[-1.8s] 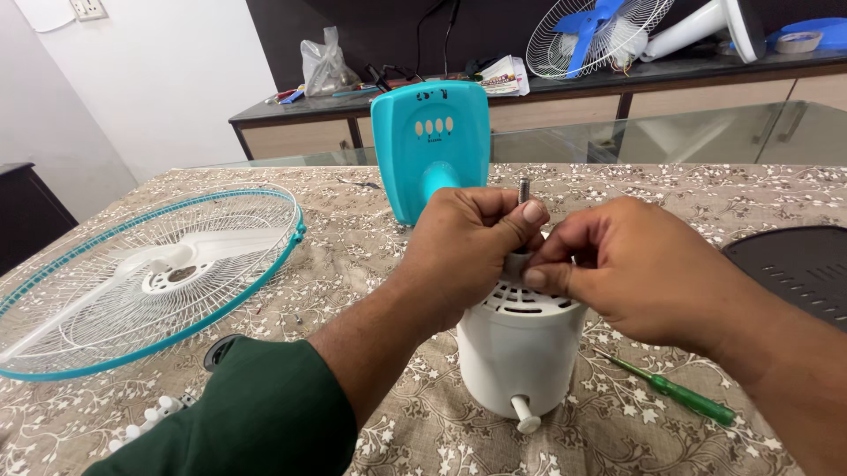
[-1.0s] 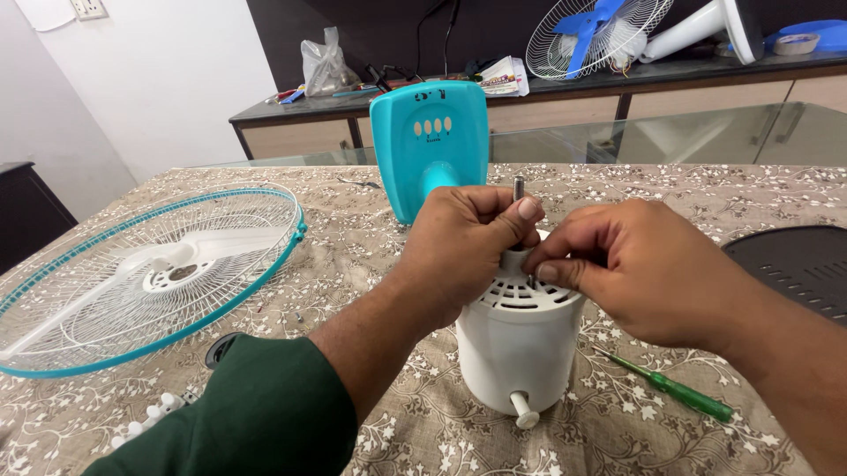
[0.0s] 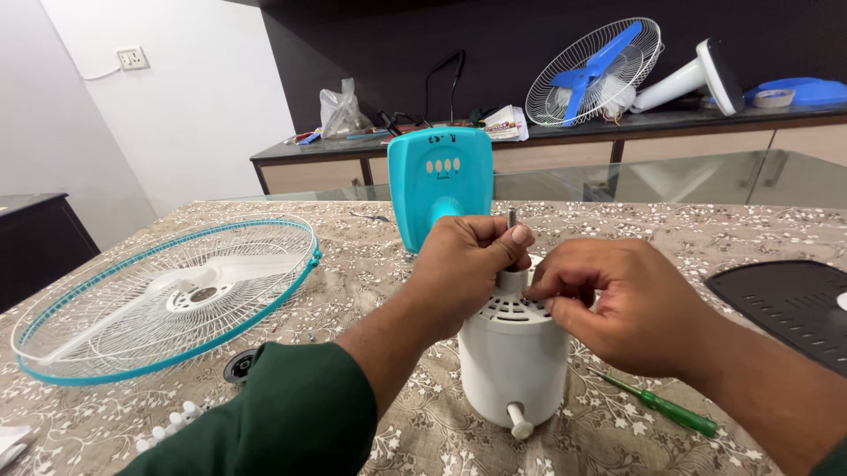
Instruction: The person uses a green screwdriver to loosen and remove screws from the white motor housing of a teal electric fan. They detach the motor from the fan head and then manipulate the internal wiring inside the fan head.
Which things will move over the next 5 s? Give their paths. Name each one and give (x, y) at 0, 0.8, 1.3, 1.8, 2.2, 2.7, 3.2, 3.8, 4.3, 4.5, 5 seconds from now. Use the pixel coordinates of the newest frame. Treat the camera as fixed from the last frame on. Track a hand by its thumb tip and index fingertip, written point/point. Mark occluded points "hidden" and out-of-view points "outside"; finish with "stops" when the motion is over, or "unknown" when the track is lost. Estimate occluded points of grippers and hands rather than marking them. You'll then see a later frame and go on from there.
green screwdriver: (659, 403) (659, 403) (659, 403) (659, 403) (659, 403) (659, 403) (659, 403) (637, 329) (611, 242) (576, 234) (542, 238)
teal fan with white motor housing: (506, 317) (507, 325) (506, 325) (505, 326) (507, 329) (504, 330) stops
left hand: (526, 230)/(532, 252) (524, 233)/(532, 257) (524, 233)/(530, 258) (523, 231)/(535, 255) (528, 238)/(531, 264) (522, 235)/(528, 263) (524, 238)/(533, 264) (522, 235)/(528, 266) (521, 237)/(531, 262) (523, 239)/(529, 266) (524, 239)/(528, 270)
right hand: (553, 307)/(538, 296) (536, 312)/(533, 304) (533, 296)/(521, 290) (537, 303)/(515, 293) (540, 307)/(528, 293) (539, 315)/(534, 305) (560, 326)/(545, 326) (643, 387)/(649, 377) (624, 242)/(593, 234) (584, 231)/(564, 221) (539, 238)/(545, 174)

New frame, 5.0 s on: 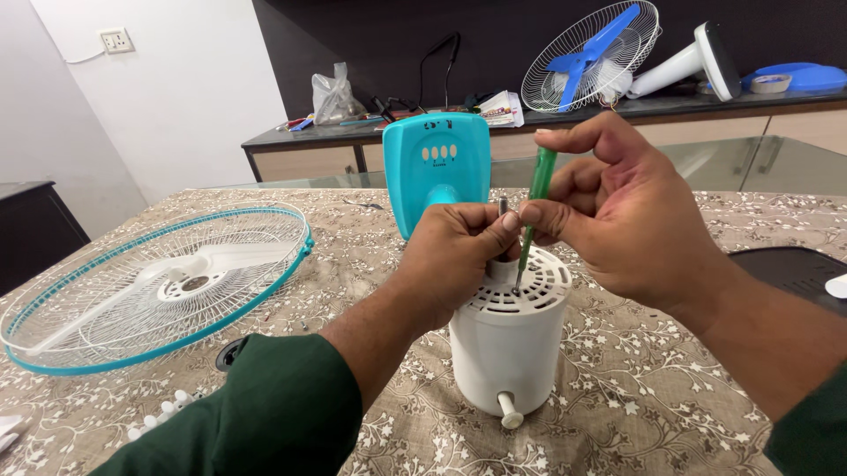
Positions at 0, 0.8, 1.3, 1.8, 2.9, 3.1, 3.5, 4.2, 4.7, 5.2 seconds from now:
green screwdriver: (535, 212) (516, 216) (509, 218) (512, 217) (524, 215) (521, 216) (524, 218) (526, 216) (525, 227) (565, 209)
right hand: (532, 213)/(540, 147) (520, 199)/(513, 162) (507, 197)/(494, 166) (513, 202)/(508, 168) (507, 202)/(524, 167) (518, 189)/(524, 159) (512, 196)/(529, 164) (516, 210)/(534, 168) (514, 214)/(541, 182) (553, 189)/(587, 148)

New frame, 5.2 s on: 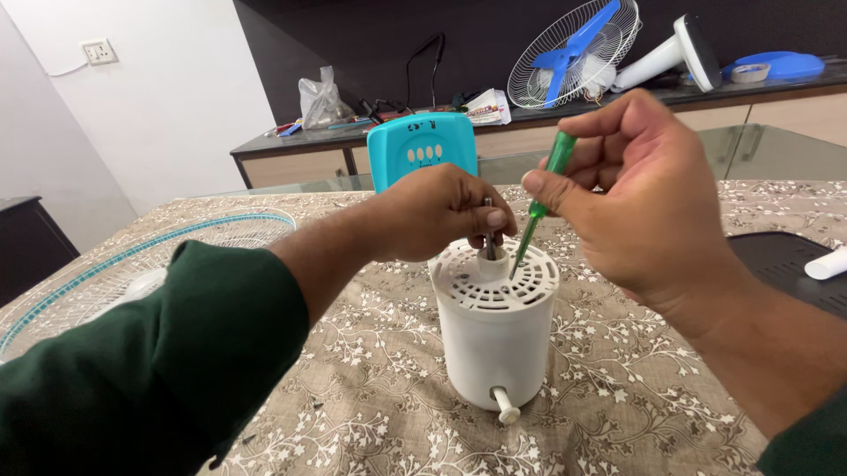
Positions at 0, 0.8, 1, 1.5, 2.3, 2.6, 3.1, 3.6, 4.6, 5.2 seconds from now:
green screwdriver: (543, 198) (523, 179) (520, 179) (510, 189) (569, 176) (517, 307) (539, 300) (562, 294) (593, 339) (531, 177)
teal fan with white motor housing: (488, 304) (490, 280) (491, 280) (491, 289) (469, 300) (438, 307) (426, 304) (464, 279) (475, 291) (475, 287)
small metal screw: (506, 290) (507, 263) (507, 261) (509, 273) (475, 284) (475, 284) hidden hidden hidden hidden
left hand: (511, 217)/(515, 232) (514, 182)/(501, 211) (511, 182)/(503, 207) (512, 190)/(515, 210) (480, 189)/(478, 227) (437, 197)/(441, 234) (401, 195)/(408, 234) (424, 185)/(436, 214) (450, 215)/(456, 231) (456, 192)/(466, 211)
right hand: (531, 178)/(563, 137) (514, 154)/(536, 113) (510, 159)/(532, 115) (501, 164)/(519, 134) (588, 135)/(610, 117) (475, 217)/(452, 259) (445, 202)/(430, 231) (556, 218)/(559, 241) (594, 253)/(585, 278) (525, 153)/(544, 123)

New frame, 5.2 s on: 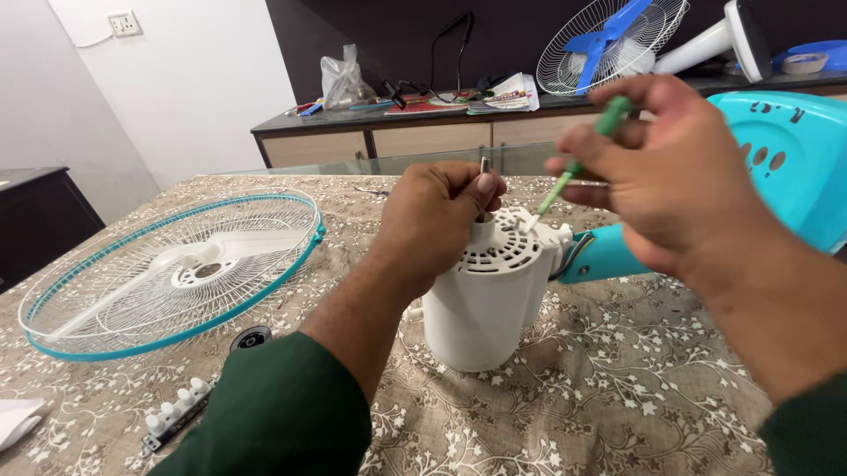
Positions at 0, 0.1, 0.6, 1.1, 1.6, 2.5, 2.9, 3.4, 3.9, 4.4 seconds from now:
green screwdriver: (578, 161) (548, 159) (520, 169) (518, 171) (523, 168) (499, 177) (503, 184) (499, 238) (454, 342) (483, 333)
teal fan with white motor housing: (510, 278) (510, 277) (503, 279) (502, 280) (502, 280) (497, 281) (500, 287) (497, 291) (500, 292) (508, 290)
left hand: (493, 175)/(503, 196) (492, 177)/(502, 198) (487, 176)/(499, 196) (486, 175)/(500, 193) (483, 174)/(497, 192) (489, 172)/(502, 203) (488, 181)/(503, 207) (479, 191)/(499, 202) (495, 190)/(504, 214) (492, 191)/(505, 212)
right hand: (574, 134)/(597, 101) (536, 135)/(565, 88) (498, 147)/(528, 98) (501, 147)/(531, 101) (495, 149)/(537, 103) (489, 162)/(500, 105) (498, 172)/(506, 118) (501, 187)/(494, 181) (455, 258)/(469, 245) (463, 364)/(487, 308)

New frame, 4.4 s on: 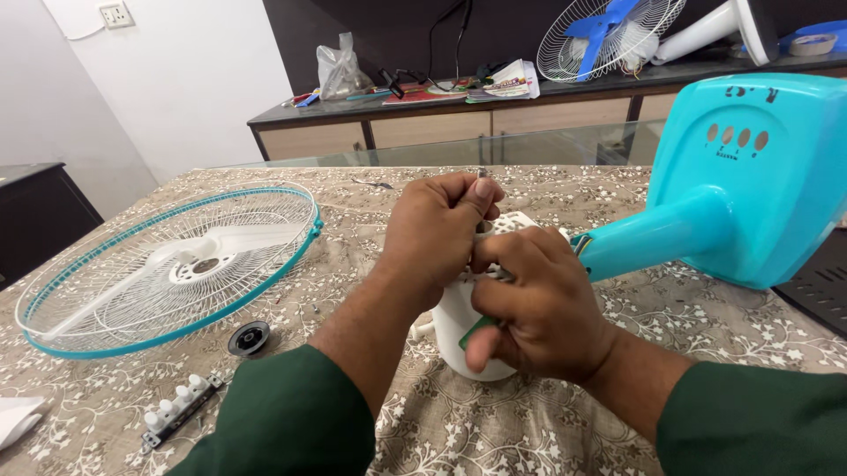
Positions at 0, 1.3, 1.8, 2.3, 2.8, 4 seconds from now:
green screwdriver: (482, 327) (521, 173) (505, 194) (500, 206) (498, 198) (492, 201)
left hand: (489, 183)/(503, 205) (461, 152)/(470, 144) (517, 135)/(555, 126) (528, 142)/(542, 144) (519, 146)/(512, 133) (511, 147)/(507, 142)
right hand: (461, 358)/(485, 301) (568, 109)/(508, 165) (515, 167)/(489, 169) (508, 181)/(489, 175) (496, 217)/(493, 184) (493, 213)/(475, 198)

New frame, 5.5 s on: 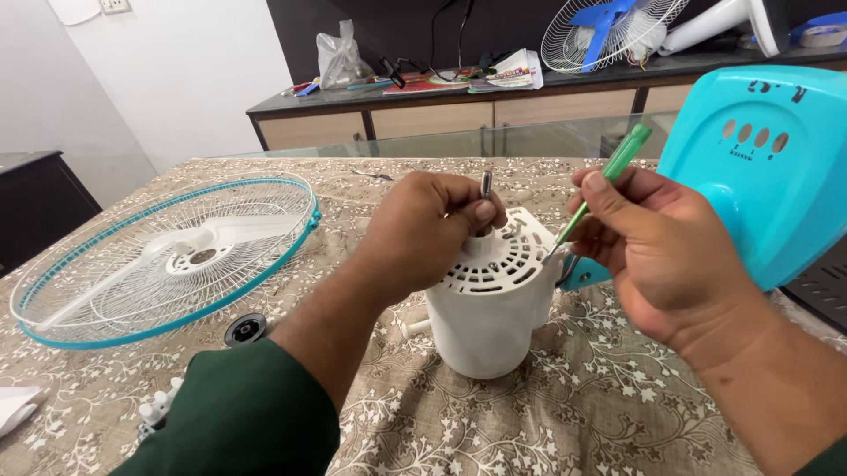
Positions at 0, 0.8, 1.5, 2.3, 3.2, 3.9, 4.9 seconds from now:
green screwdriver: (600, 189) (528, 176) (507, 183) (502, 180) (514, 185) (513, 187) (506, 208)
left hand: (492, 207)/(497, 225) (497, 197)/(504, 212) (493, 195)/(499, 215) (497, 185)/(506, 206) (502, 189)/(512, 211) (500, 190)/(509, 213) (555, 120)/(524, 127)
right hand: (596, 180)/(582, 184) (507, 185)/(515, 151) (489, 206)/(494, 115) (505, 156)/(495, 112) (496, 164)/(526, 120) (495, 162)/(527, 125) (499, 194)/(495, 192)

